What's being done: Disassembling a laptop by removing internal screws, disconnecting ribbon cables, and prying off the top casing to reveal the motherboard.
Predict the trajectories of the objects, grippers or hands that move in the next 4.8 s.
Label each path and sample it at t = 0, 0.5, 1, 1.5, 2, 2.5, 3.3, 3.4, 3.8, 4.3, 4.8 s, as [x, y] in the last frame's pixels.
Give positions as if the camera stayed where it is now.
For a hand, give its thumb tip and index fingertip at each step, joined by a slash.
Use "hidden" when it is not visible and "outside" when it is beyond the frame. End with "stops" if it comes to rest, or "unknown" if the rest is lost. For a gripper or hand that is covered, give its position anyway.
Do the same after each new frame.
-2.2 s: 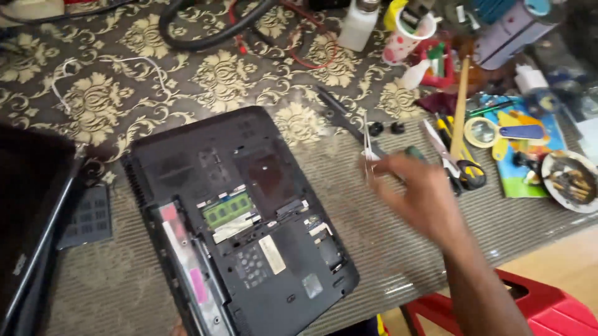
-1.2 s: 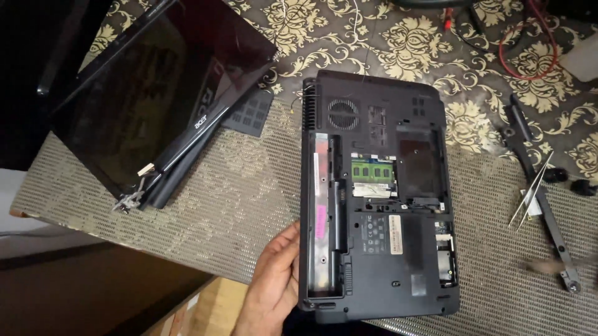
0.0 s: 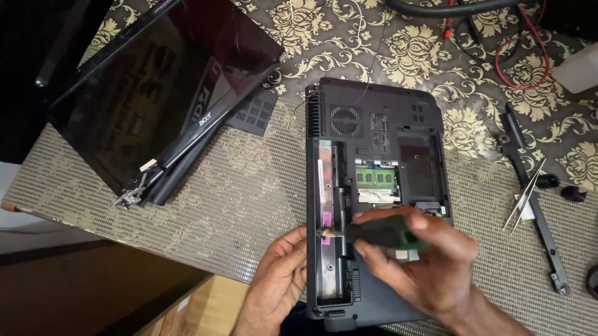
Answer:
laptop base with motherboard: [378, 201] [379, 201] [377, 201] [378, 201] [379, 201] [379, 202] [380, 201] [379, 202] [381, 202] [389, 207] [380, 202]
green-handled screwdriver: [383, 231] [386, 234] [382, 263] [377, 248] [380, 251] [375, 244] [375, 247] [372, 243] [384, 235] [577, 243] [499, 240]
left hand: [313, 241]/[325, 232] [313, 242]/[325, 232] [315, 244]/[324, 234] [317, 241]/[327, 237] [317, 245]/[325, 240] [314, 238]/[325, 235] [308, 234]/[321, 220] [309, 231]/[325, 224] [308, 221]/[319, 234] [305, 225]/[310, 228] [298, 221]/[306, 232]
right hand: [362, 253]/[410, 215] [390, 261]/[434, 217] [388, 295]/[423, 267] [431, 274]/[396, 250] [425, 291]/[411, 247] [414, 269]/[410, 246] [425, 273]/[399, 254] [420, 278]/[399, 259] [432, 259]/[428, 222] [596, 195]/[576, 199] [420, 315]/[405, 279]

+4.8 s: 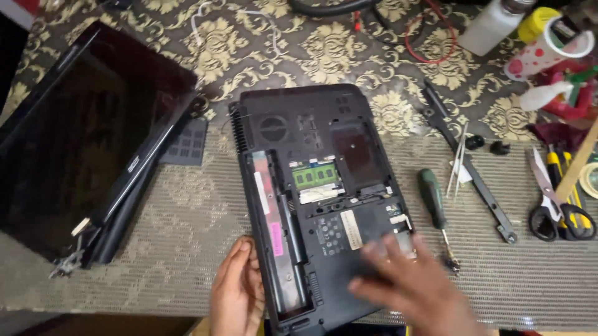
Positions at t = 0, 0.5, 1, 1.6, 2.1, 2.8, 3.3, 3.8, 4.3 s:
laptop base with motherboard: [322, 205] [339, 198] [461, 142] [310, 215] [254, 195] [301, 225] [321, 229] stops
gray laptop top casing: hidden hidden [448, 158] [308, 233] [257, 210] [302, 240] [322, 243] stops
green-handled screwdriver: [436, 213] [436, 213] hidden hidden [437, 204] [483, 197] hidden hidden hidden
left hand: [249, 245]/[259, 253] [266, 250]/[274, 264] [212, 224]/[209, 214] [183, 229]/[196, 230] [186, 220]/[198, 232] [200, 237]/[209, 226] [216, 243]/[212, 226] [218, 217]/[202, 189] [250, 196]/[247, 179]
right hand: [383, 305]/[358, 275] [403, 329]/[393, 276] [521, 232]/[514, 200] [434, 226]/[425, 219] [432, 231]/[448, 196] [464, 204]/[466, 184] [429, 200]/[431, 172] [384, 197]/[376, 168] [376, 188]/[384, 165]

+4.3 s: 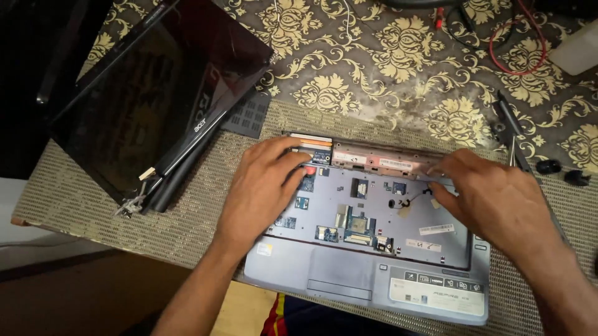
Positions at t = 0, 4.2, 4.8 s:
laptop base with motherboard: [369, 224] [359, 213] [358, 219]
gray laptop top casing: [369, 238] [353, 229] [354, 233]
right hand: [432, 192]/[445, 170] [487, 295]/[480, 290] [491, 298]/[485, 290]

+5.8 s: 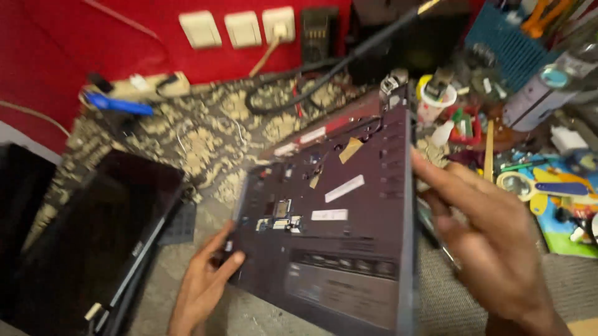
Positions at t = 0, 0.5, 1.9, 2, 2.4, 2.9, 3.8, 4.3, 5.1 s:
laptop base with motherboard: [332, 210] [300, 180] [277, 193] [278, 192] [278, 194] [300, 197] [328, 229] [312, 213] [328, 237]
gray laptop top casing: [327, 215] [294, 163] [261, 154] [262, 154] [263, 159] [293, 185] [310, 219] [300, 195] [314, 207]
left hand: [240, 253]/[233, 223] [242, 222]/[254, 227] [238, 220]/[216, 165] [241, 220]/[217, 167] [242, 227]/[218, 170] [163, 334]/[260, 212] outside/[297, 236] [177, 272]/[207, 223] outside/[270, 291]
right hand: [431, 206]/[416, 155] [343, 164]/[344, 136] [388, 207]/[395, 178] [391, 208]/[400, 178] [363, 190]/[357, 162] [345, 179]/[361, 139] [383, 169]/[386, 159] [373, 157]/[378, 137] [377, 179]/[382, 163]

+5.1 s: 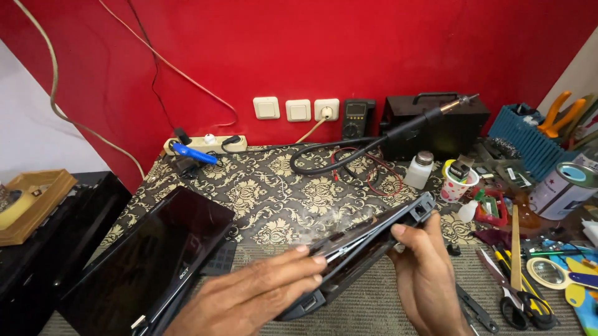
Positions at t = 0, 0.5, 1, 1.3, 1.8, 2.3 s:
laptop base with motherboard: [360, 261] [366, 276] [383, 307] [386, 315] [343, 318] [322, 317]
gray laptop top casing: [350, 238] [346, 223] [378, 311] [381, 319] [339, 322] [321, 330]
left hand: [287, 321]/[319, 283] [275, 291]/[303, 280] outside [330, 326]/[325, 294] [242, 312]/[243, 293] outside/[223, 333]
right hand: [399, 229]/[404, 218] [427, 241]/[421, 217] [503, 307]/[464, 285] [484, 306]/[464, 302] [441, 278]/[426, 279] [384, 250]/[390, 247]

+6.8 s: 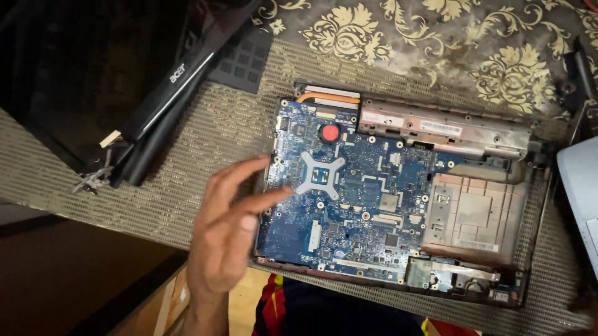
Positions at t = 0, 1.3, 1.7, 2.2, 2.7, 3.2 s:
laptop base with motherboard: [397, 196] [413, 198] [398, 195] [405, 198] [397, 191] [411, 197]
left hand: [249, 216]/[282, 190] [282, 199]/[299, 177] [259, 187]/[253, 158] [270, 184]/[260, 156] [263, 172]/[257, 145] [265, 173]/[260, 144]

